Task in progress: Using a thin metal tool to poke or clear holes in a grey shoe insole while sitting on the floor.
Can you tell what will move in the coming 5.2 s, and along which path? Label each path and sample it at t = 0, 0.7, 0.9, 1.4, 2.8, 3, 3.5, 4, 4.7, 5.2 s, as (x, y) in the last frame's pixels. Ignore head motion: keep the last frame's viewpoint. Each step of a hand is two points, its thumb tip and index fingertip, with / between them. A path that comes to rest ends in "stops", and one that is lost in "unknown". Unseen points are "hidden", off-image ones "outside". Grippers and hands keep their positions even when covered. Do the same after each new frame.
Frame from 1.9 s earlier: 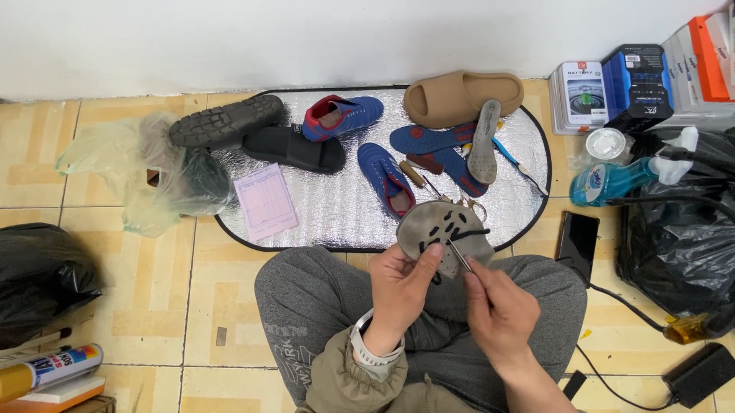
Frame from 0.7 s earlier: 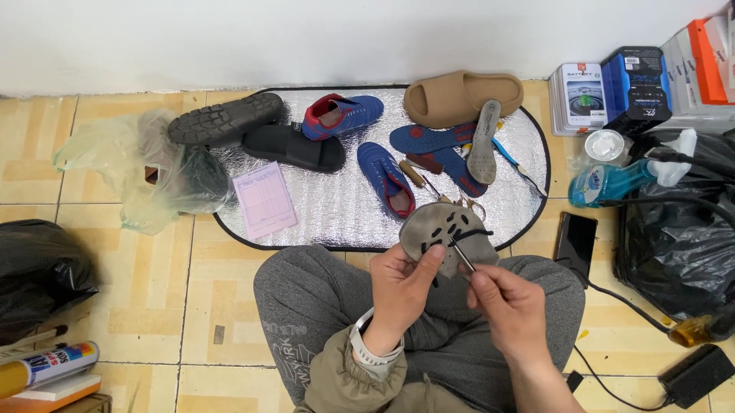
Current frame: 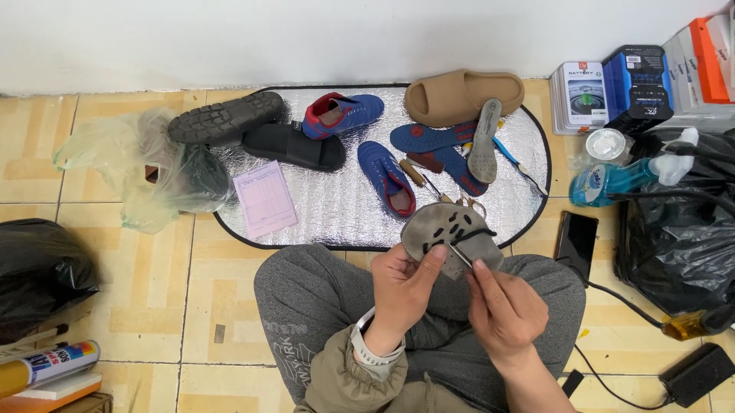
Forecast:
grey perforated insole with black lace: (448, 236) (444, 235) (449, 236) (446, 237) (443, 235) (450, 238) (441, 238) (435, 239) (456, 205) (440, 142)
thin metal tool: (463, 258) (466, 262) (467, 258) (464, 258) (457, 263) (461, 260) (456, 261) (457, 261) (470, 232) (457, 166)
left hand: (441, 255)/(443, 254) (440, 255)/(444, 249) (444, 253)/(443, 239) (438, 255)/(437, 244) (433, 251)/(436, 240) (443, 259)/(441, 246) (435, 259)/(435, 244) (436, 259)/(436, 247) (454, 220)/(449, 214) (432, 160)/(434, 153)
right hand: (476, 271)/(477, 262) (480, 277)/(460, 271) (472, 276)/(477, 260) (471, 280)/(470, 259) (463, 275)/(470, 262) (474, 268)/(475, 261) (464, 281)/(464, 265) (464, 282)/(464, 266) (477, 243)/(481, 231) (466, 183)/(470, 164)

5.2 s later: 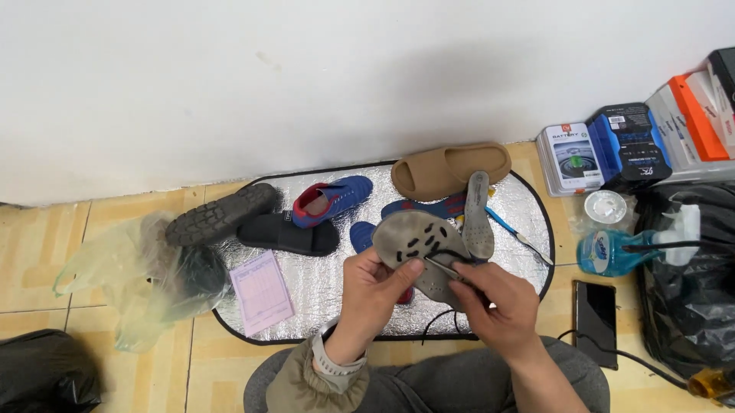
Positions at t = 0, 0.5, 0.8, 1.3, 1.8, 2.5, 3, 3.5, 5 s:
right hand: (455, 285)/(455, 267) (453, 281)/(454, 264) (459, 286)/(447, 278) (457, 292)/(443, 280) (456, 295)/(444, 285) (461, 292)/(448, 282) (462, 293)/(450, 279) (450, 284)/(452, 267) (450, 286)/(448, 269)

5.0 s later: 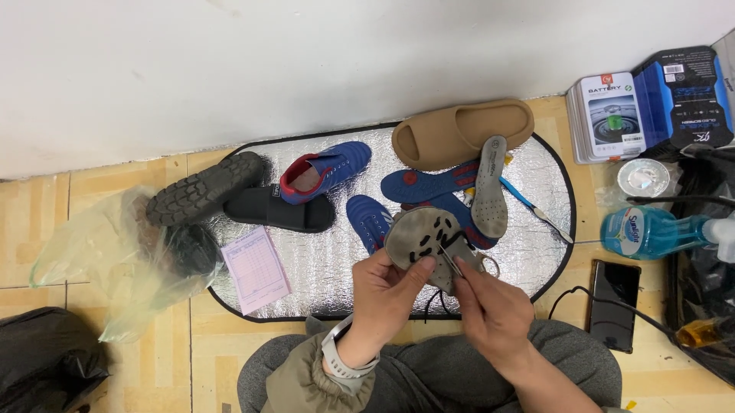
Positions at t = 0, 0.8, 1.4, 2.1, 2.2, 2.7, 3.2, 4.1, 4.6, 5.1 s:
grey perforated insole with black lace: (431, 244) (429, 246) (426, 248) (424, 247) (425, 247) (428, 249) (426, 249) (425, 246) (421, 246) (413, 245)
thin metal tool: (451, 263) (443, 267) stops
left hand: (428, 266)/(431, 252) (425, 268)/(425, 244) (420, 270)/(424, 255) (421, 268)/(415, 245) (421, 269)/(414, 246) (423, 270)/(413, 258) (420, 270)/(411, 256) (421, 268)/(411, 249) stops
right hand: (461, 281)/(459, 262) (456, 279)/(456, 266) (454, 281)/(455, 268) (455, 280)/(454, 264) (455, 279)/(454, 262) (461, 280)/(453, 265) (458, 290)/(443, 268) (455, 280)/(450, 268) (446, 289)/(448, 267) (450, 293)/(447, 267)

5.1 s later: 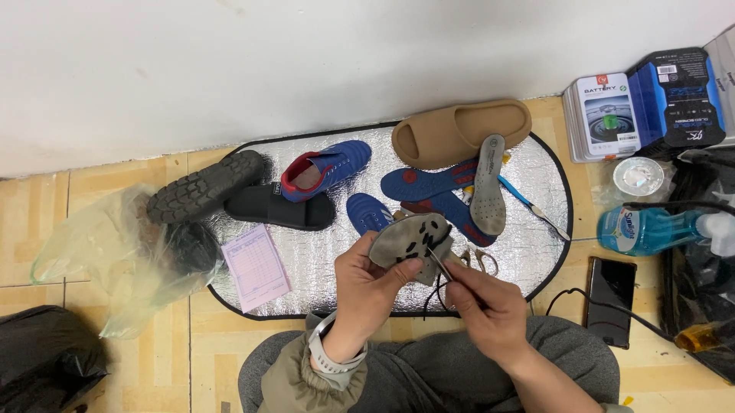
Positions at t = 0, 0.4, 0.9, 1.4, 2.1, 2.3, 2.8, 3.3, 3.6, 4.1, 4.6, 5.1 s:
grey perforated insole with black lace: (413, 243) (414, 245) (417, 246) (427, 249) (421, 248) (411, 246) (413, 246) (422, 245) stops
right hand: (450, 292)/(447, 266) (456, 289)/(440, 270) (448, 289)/(443, 264) (450, 284)/(452, 272) (452, 283)/(449, 270) (460, 281)/(438, 285) (459, 282)/(439, 282) (446, 280)/(450, 267) (454, 274)/(453, 260) (448, 277)/(452, 266) (448, 281)/(452, 266) (457, 282)/(451, 266)

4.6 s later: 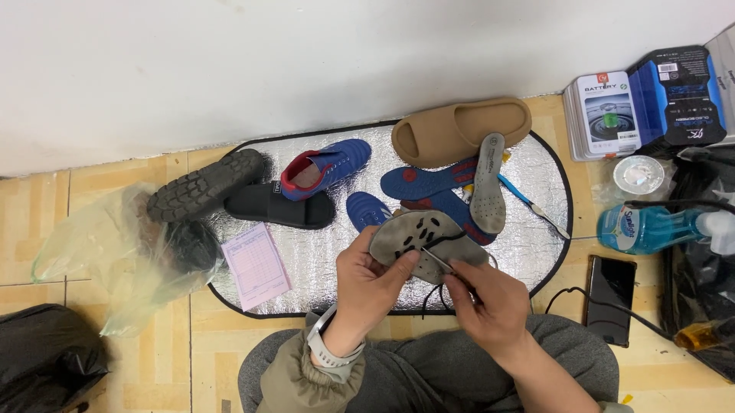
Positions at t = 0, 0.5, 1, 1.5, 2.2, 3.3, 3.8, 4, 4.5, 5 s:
right hand: (448, 280)/(453, 264) (457, 281)/(452, 265) (459, 273)/(443, 277) (461, 277)/(442, 283) (454, 267)/(453, 255) (459, 278)/(443, 282) (456, 267)/(460, 259) (460, 267)/(464, 256) (454, 269)/(455, 255) (452, 270)/(456, 257)

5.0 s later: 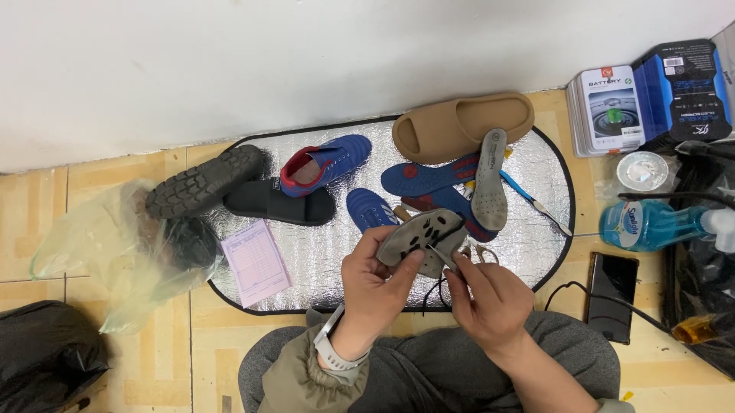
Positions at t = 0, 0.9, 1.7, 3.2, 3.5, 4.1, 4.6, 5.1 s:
grey perforated insole with black lace: (424, 240) (425, 241) (422, 241) (431, 241) (434, 241) (428, 242) (428, 248) (421, 318)
thin metal tool: (443, 258) (443, 258) (444, 260) (441, 257) (447, 256) (442, 260) (443, 267) (439, 335)
left hand: (417, 258)/(409, 236) (419, 260)/(408, 237) (418, 260)/(407, 237) (417, 258)/(406, 237) (418, 259)/(407, 236) (416, 258)/(405, 237) (416, 259)/(406, 246) (415, 338)/(401, 317)
right hand: (453, 269)/(458, 255) (453, 275)/(448, 270) (462, 275)/(441, 282) (452, 273)/(450, 262) (456, 278)/(459, 266) (454, 272)/(456, 258) (450, 281)/(449, 265) (459, 349)/(452, 332)

